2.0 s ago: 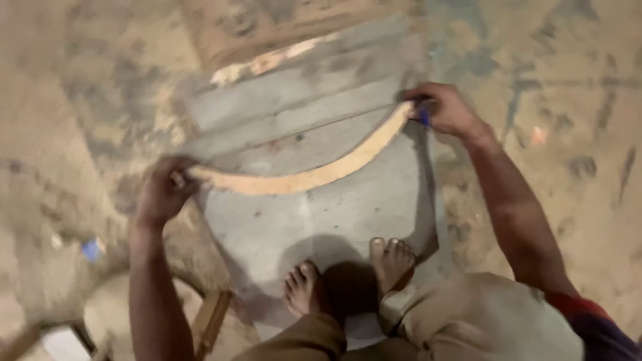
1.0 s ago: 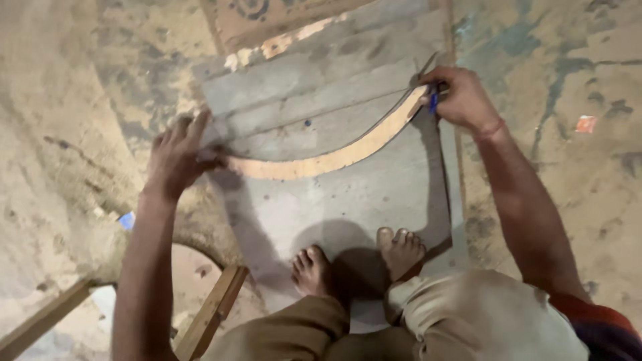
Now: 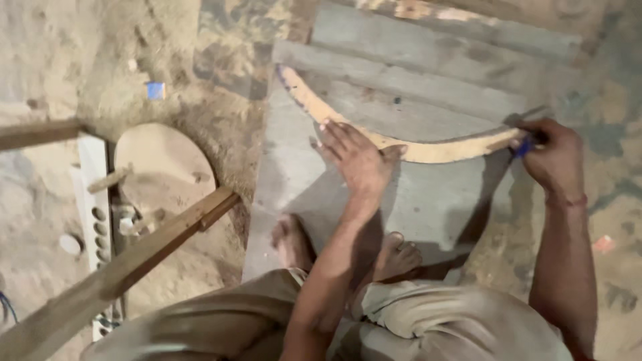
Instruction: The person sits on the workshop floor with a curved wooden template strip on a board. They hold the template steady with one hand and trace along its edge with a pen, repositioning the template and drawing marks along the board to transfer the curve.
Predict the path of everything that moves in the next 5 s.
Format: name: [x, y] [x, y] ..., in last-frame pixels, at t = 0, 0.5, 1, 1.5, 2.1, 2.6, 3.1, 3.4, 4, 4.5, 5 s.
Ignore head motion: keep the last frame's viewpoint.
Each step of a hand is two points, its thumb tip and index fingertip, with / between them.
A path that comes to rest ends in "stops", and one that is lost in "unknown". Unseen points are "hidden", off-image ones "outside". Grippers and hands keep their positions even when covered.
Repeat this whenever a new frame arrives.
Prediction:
curved wooden template strip: [393, 150] [393, 148] [397, 148] [392, 150] [383, 143] [405, 144] [408, 141] [404, 141] [397, 142] [390, 139] [391, 137]
pen with blue cap: [529, 143] [374, 86] [330, 78] [431, 140] [546, 110] [411, 223] [296, 100] [289, 101] [404, 195] [555, 167] [521, 171]
left hand: [403, 151]/[339, 126] [410, 145]/[348, 121] [409, 152]/[351, 125] [410, 151]/[350, 127] [412, 149]/[344, 122] [411, 146]/[372, 88] [396, 126]/[387, 73] [390, 127]/[384, 75] [402, 137]/[377, 79] [408, 148]/[371, 77] [412, 148]/[371, 79]
right hand: [513, 139]/[522, 127] [365, 87]/[363, 76] [322, 78]/[318, 74] [423, 144]/[421, 143] [547, 122]/[537, 113] [398, 214]/[399, 211] [287, 113]/[285, 99] [285, 108]/[283, 92] [393, 189]/[399, 171] [546, 158]/[541, 152] [518, 162]/[519, 155]

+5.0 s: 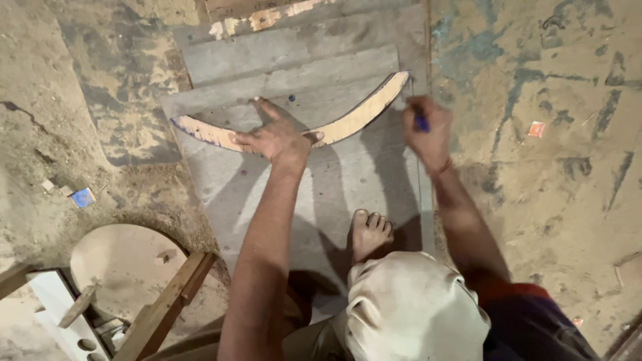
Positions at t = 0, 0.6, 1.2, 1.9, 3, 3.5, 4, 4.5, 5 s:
curved wooden template strip: [299, 139] [308, 137] [315, 138] [317, 175] [324, 165] [322, 164] [308, 167] [308, 167] [315, 165]
pen with blue cap: [417, 112] [414, 141] [422, 92] [420, 137] [421, 135] [420, 124] [422, 123] [423, 126] [419, 127]
left hand: [323, 139]/[253, 100] [315, 135]/[256, 98] [199, 111]/[165, 96] [210, 164]/[184, 154] [214, 169]/[189, 152] [217, 159]/[188, 145] [215, 159]/[186, 148] stops
right hand: [410, 106]/[408, 100] [405, 130]/[401, 124] [405, 86]/[419, 67] [409, 125]/[419, 109] [403, 126]/[421, 105] [399, 124]/[420, 100] [402, 124]/[422, 100] [398, 124]/[423, 100] [396, 124]/[418, 102]

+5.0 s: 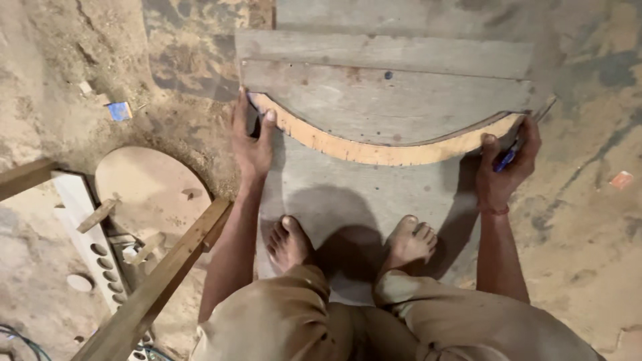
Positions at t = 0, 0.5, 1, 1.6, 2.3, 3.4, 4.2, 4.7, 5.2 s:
curved wooden template strip: [381, 155] [384, 155] [373, 154] [376, 155] [386, 155] [377, 156] [382, 169] [375, 177] [381, 160]
pen with blue cap: [515, 148] [515, 148] [517, 149] [519, 147] [521, 143] [523, 146] [433, 163] [499, 172] [516, 152]
left hand: [270, 114]/[241, 91] [273, 112]/[243, 89] [274, 113]/[242, 92] [272, 114]/[240, 93] [392, 192]/[379, 150] [386, 169]/[387, 138] [352, 196]/[352, 199] [294, 160]/[252, 122] [295, 147]/[245, 113]
right hand: [489, 136]/[526, 118] [489, 135]/[525, 117] [491, 136]/[531, 118] [489, 134]/[535, 113] [490, 134]/[531, 116] [511, 132]/[542, 117] [430, 170]/[418, 155] [464, 162]/[514, 145] [476, 145]/[534, 122]

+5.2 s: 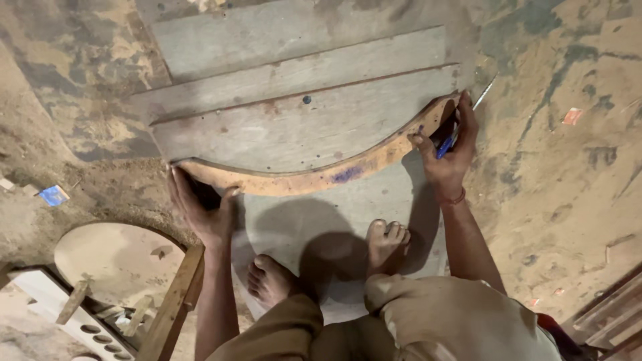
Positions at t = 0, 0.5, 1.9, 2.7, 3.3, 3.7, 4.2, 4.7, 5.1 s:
curved wooden template strip: [326, 178] [339, 168] [324, 172] [328, 169] [326, 171] [327, 169] [324, 167] [334, 160] [335, 165]
pen with blue cap: [454, 133] [451, 130] [455, 128] [453, 125] [453, 127] [452, 128] [450, 132] [456, 117] [457, 122]
left hand: [238, 187]/[172, 170] [241, 177]/[179, 157] [234, 177]/[167, 147] [240, 173]/[169, 147] [224, 177]/[170, 153] [362, 205]/[338, 171] [363, 207]/[344, 171] [299, 172]/[274, 149] [212, 158]/[173, 145]

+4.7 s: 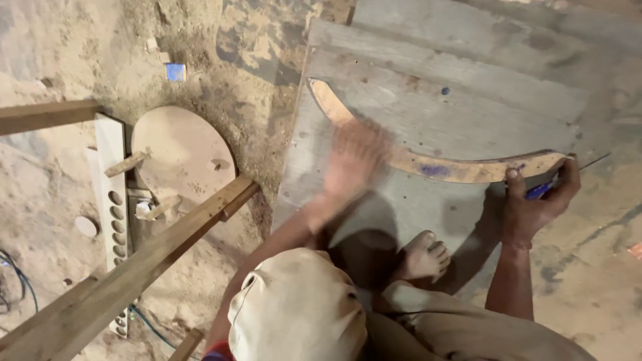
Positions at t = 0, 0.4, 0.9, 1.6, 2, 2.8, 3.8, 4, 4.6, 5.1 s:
pen with blue cap: [552, 185] [550, 189] [551, 190] [551, 187] [550, 188] [549, 188] [377, 107] [354, 94] [452, 157] [570, 144]
left hand: [388, 159]/[382, 127] [327, 109]/[303, 83] [323, 109]/[302, 82] [325, 109]/[304, 83] [326, 109]/[304, 82] [395, 180]/[392, 143] [410, 211]/[418, 164] stops
right hand: [512, 173]/[565, 163] [513, 177]/[565, 168] [510, 177]/[566, 165] [512, 176]/[564, 164] [511, 175]/[567, 163] [509, 176]/[566, 162] [363, 103]/[360, 92] [345, 94]/[342, 86] [448, 161]/[448, 162] [548, 155]/[544, 158]

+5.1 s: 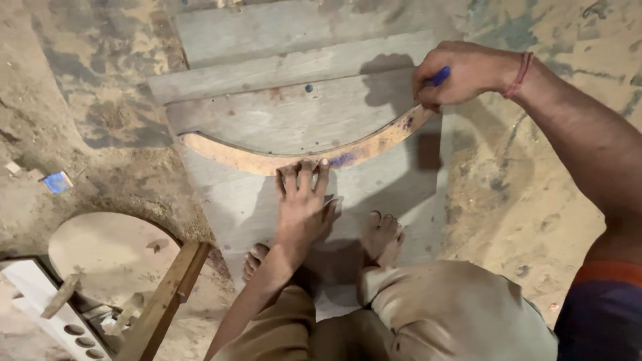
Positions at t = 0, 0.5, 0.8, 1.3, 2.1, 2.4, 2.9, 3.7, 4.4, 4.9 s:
curved wooden template strip: [319, 162] [323, 163] [321, 161] [319, 161] [316, 161] [330, 154] [343, 145] [341, 148] [345, 146] [353, 146]
pen with blue cap: [436, 80] [464, 58] [479, 62] [490, 110] [457, 138] [378, 187] [223, 160] [248, 131] [277, 99] [203, 107]
left hand: [339, 206]/[324, 161] [336, 203]/[323, 163] [335, 203]/[321, 163] [302, 184]/[315, 157] [281, 153]/[308, 155] [311, 158]/[325, 153] [329, 148]/[328, 136] [328, 149]/[342, 146] [352, 157]/[368, 137] [360, 145]/[376, 131]
right hand: [424, 99]/[424, 101] [448, 75]/[443, 75] [456, 78]/[447, 78] [483, 103]/[474, 95] [449, 123]/[448, 119] [372, 177]/[372, 173] [237, 189]/[225, 170] [253, 198]/[244, 181] [262, 107]/[252, 99] [197, 122]/[192, 118]

